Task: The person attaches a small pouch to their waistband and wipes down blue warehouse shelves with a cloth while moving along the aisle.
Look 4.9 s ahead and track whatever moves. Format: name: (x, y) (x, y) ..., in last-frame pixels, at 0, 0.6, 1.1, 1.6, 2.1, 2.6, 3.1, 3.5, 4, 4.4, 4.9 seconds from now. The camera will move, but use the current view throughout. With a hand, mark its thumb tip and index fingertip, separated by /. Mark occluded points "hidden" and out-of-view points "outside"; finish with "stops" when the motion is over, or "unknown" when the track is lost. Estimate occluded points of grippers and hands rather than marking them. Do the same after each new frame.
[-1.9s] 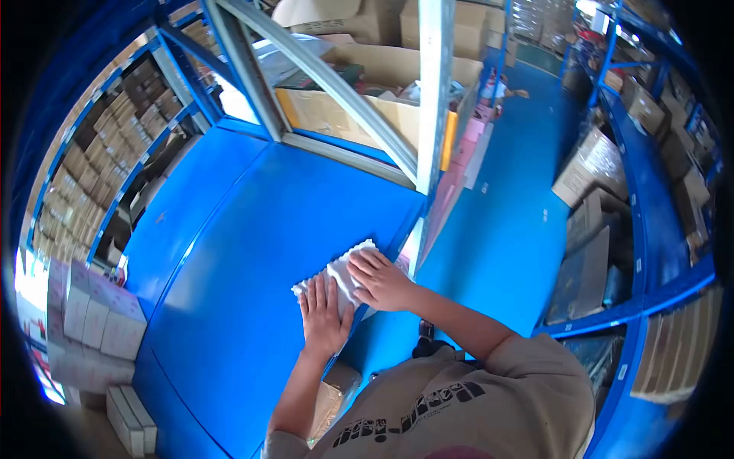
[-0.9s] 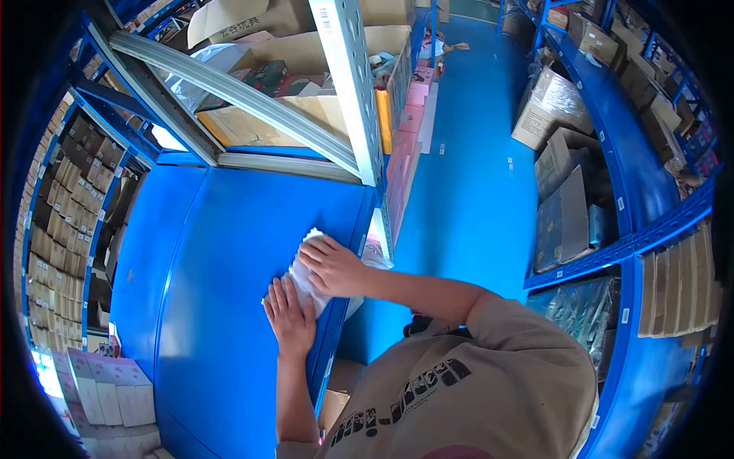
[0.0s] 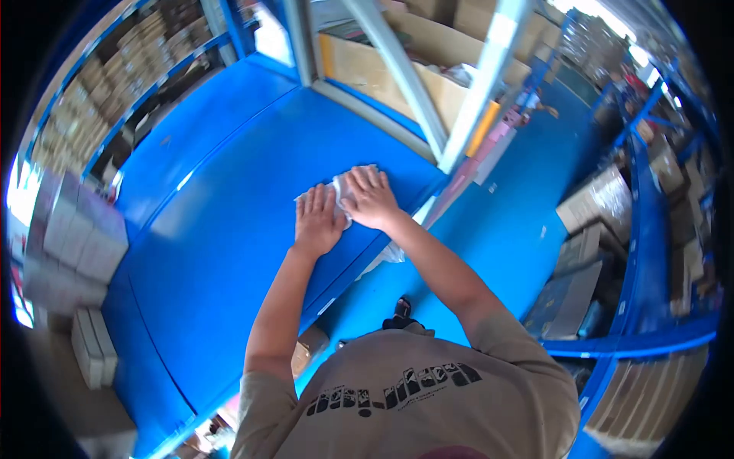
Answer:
white cleaning cloth: (341, 195) (278, 264) (207, 350) (191, 323) (234, 219) (330, 141) (328, 146) (293, 184) (288, 219) (294, 246) (295, 268)
left hand: (339, 212)/(327, 190) (280, 292)/(268, 265) (220, 369)/(201, 348) (201, 338)/(185, 323) (240, 237)/(225, 220) (328, 153)/(321, 137) (326, 161)/(318, 143) (299, 209)/(293, 188) (292, 242)/(285, 218) (297, 272)/(291, 245) (299, 292)/(293, 265)
right hand: (344, 201)/(349, 176) (287, 275)/(286, 245) (217, 352)/(203, 326) (198, 327)/(185, 303) (240, 226)/(240, 200) (334, 143)/(346, 124) (331, 152)/(341, 133) (301, 192)/(301, 171) (293, 226)/(290, 202) (299, 257)/(297, 230) (300, 275)/(300, 247)

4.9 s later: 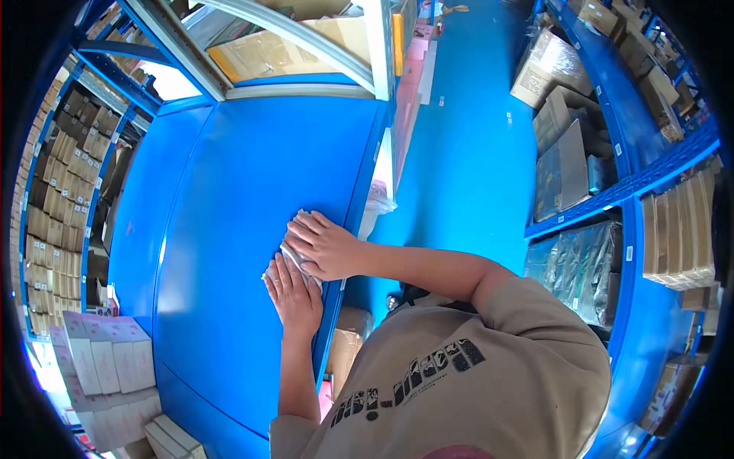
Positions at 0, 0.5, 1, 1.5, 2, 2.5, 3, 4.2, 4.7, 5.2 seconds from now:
white cleaning cloth: (295, 259) (315, 224) (359, 133) (369, 116) (372, 119) (361, 119) (362, 128) (362, 128) (362, 122) (302, 168)
left hand: (312, 280)/(292, 258) (333, 245)/(311, 224) (371, 150)/(352, 130) (378, 129)/(359, 111) (376, 130)/(361, 111) (446, 48)/(446, 38) (428, 100)/(432, 96) (307, 65)/(319, 35) (368, 137)/(349, 117) (316, 187)/(293, 172)
right hand: (303, 263)/(288, 238) (326, 227)/(309, 206) (367, 134)/(353, 116) (377, 113)/(364, 99) (377, 116)/(367, 102) (377, 117)/(367, 106) (375, 117)/(368, 105) (375, 118)/(366, 105) (365, 124)/(356, 108) (314, 163)/(301, 144)

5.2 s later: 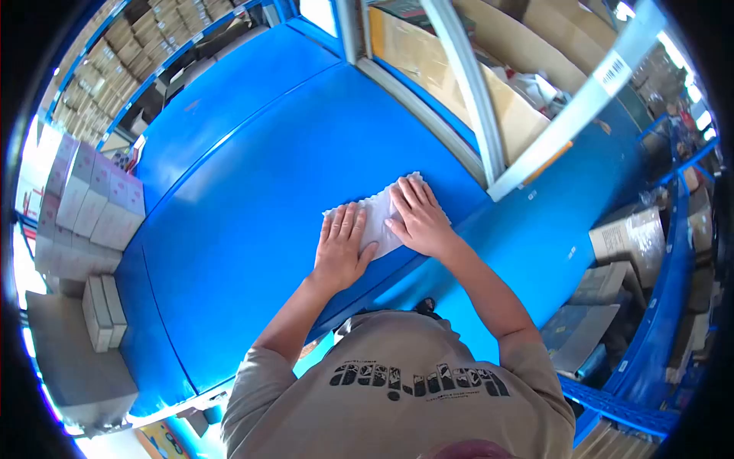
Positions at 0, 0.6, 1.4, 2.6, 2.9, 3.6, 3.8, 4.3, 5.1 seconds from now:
white cleaning cloth: (377, 215) (335, 147) (355, 122) (313, 285) (228, 344) (219, 349) (250, 327) (358, 273) (451, 211)
left hand: (376, 244)/(367, 212) (331, 159)/(322, 138) (347, 141)/(340, 119) (317, 314)/(294, 282) (237, 362)/(215, 342) (225, 366)/(205, 344) (256, 349)/(234, 322) (359, 303)/(341, 268) (452, 230)/(441, 199)
right hand: (391, 218)/(394, 190) (343, 151)/(351, 128) (358, 125)/(363, 108) (330, 296)/(323, 267) (239, 345)/(227, 319) (223, 358)/(213, 332) (254, 338)/(248, 310) (367, 284)/(374, 254) (456, 216)/(458, 193)

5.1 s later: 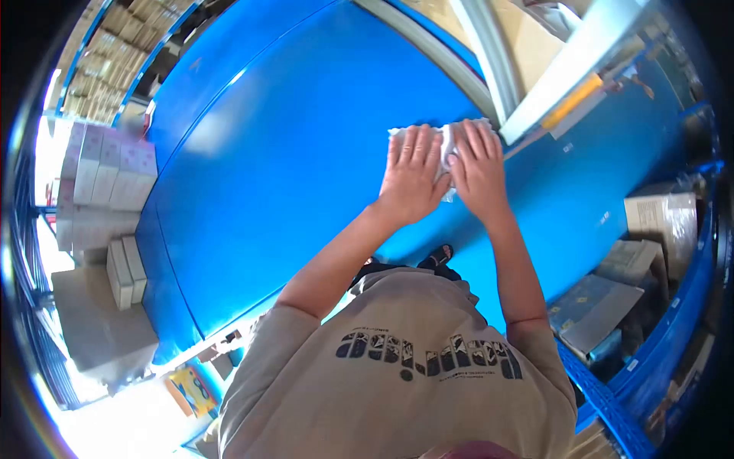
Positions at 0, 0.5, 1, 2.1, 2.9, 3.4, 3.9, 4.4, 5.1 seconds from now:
white cleaning cloth: (446, 151) (366, 167) (263, 189) (260, 84) (269, 103) (277, 124) (295, 193) (312, 218) (344, 107)
left hand: (446, 175)/(434, 137) (367, 198)/(357, 161) (268, 213)/(251, 184) (260, 96)/(246, 85) (274, 119)/(258, 102) (281, 144)/(264, 124) (300, 222)/(280, 191) (320, 253)/(302, 216) (349, 134)/(337, 104)
right hand: (451, 158)/(454, 131) (375, 177)/(374, 144) (273, 193)/(269, 161) (265, 84)/(269, 67) (274, 105)/(280, 81) (281, 130)/(288, 103) (305, 198)/(306, 166) (322, 229)/(320, 196) (354, 116)/(359, 90)

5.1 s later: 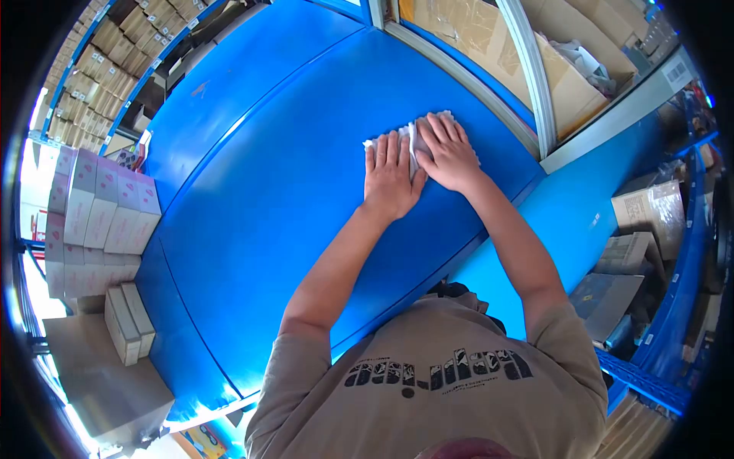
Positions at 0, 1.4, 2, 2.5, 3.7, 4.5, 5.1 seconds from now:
white cleaning cloth: (412, 142) (415, 99) (382, 208) (264, 198) (287, 181) (510, 186) (533, 187)
left hand: (423, 170)/(405, 139) (424, 116)/(400, 93) (385, 244)/(368, 205) (266, 216)/(247, 193) (292, 203)/(278, 180) (506, 209)/(494, 180) (522, 209)/(518, 184)
right hand: (419, 151)/(422, 125) (425, 103)/(426, 82) (395, 217)/(394, 183) (273, 197)/(272, 168) (294, 191)/(290, 165) (517, 201)/(514, 176) (543, 198)/(546, 181)

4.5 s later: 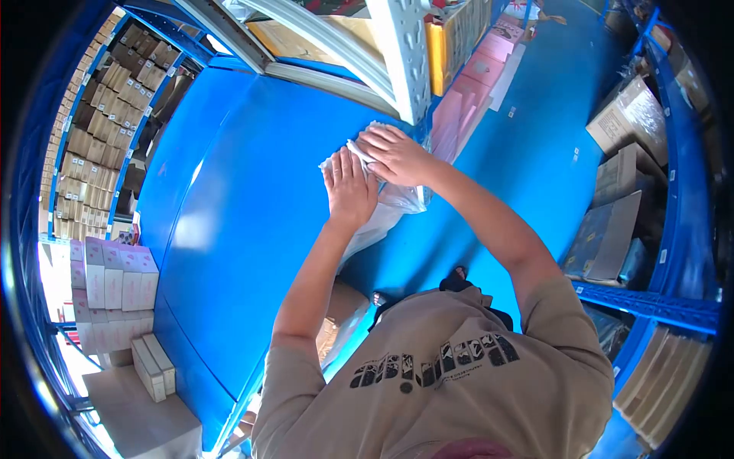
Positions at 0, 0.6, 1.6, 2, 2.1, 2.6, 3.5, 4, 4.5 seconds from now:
white cleaning cloth: (361, 155) (383, 146) (501, 118) (499, 103) (502, 93) outside outside outside outside
left hand: (369, 176)/(350, 156) (389, 170)/(372, 149) (498, 126)/(499, 115) (497, 114)/(498, 103) (501, 104)/(501, 95) (527, 4)/outside (508, 2)/outside (524, 3)/outside outside
right hand: (371, 165)/(357, 145) (395, 150)/(386, 134) (511, 119)/(510, 122) (508, 101)/(507, 104) (510, 89)/(508, 90) outside outside outside outside

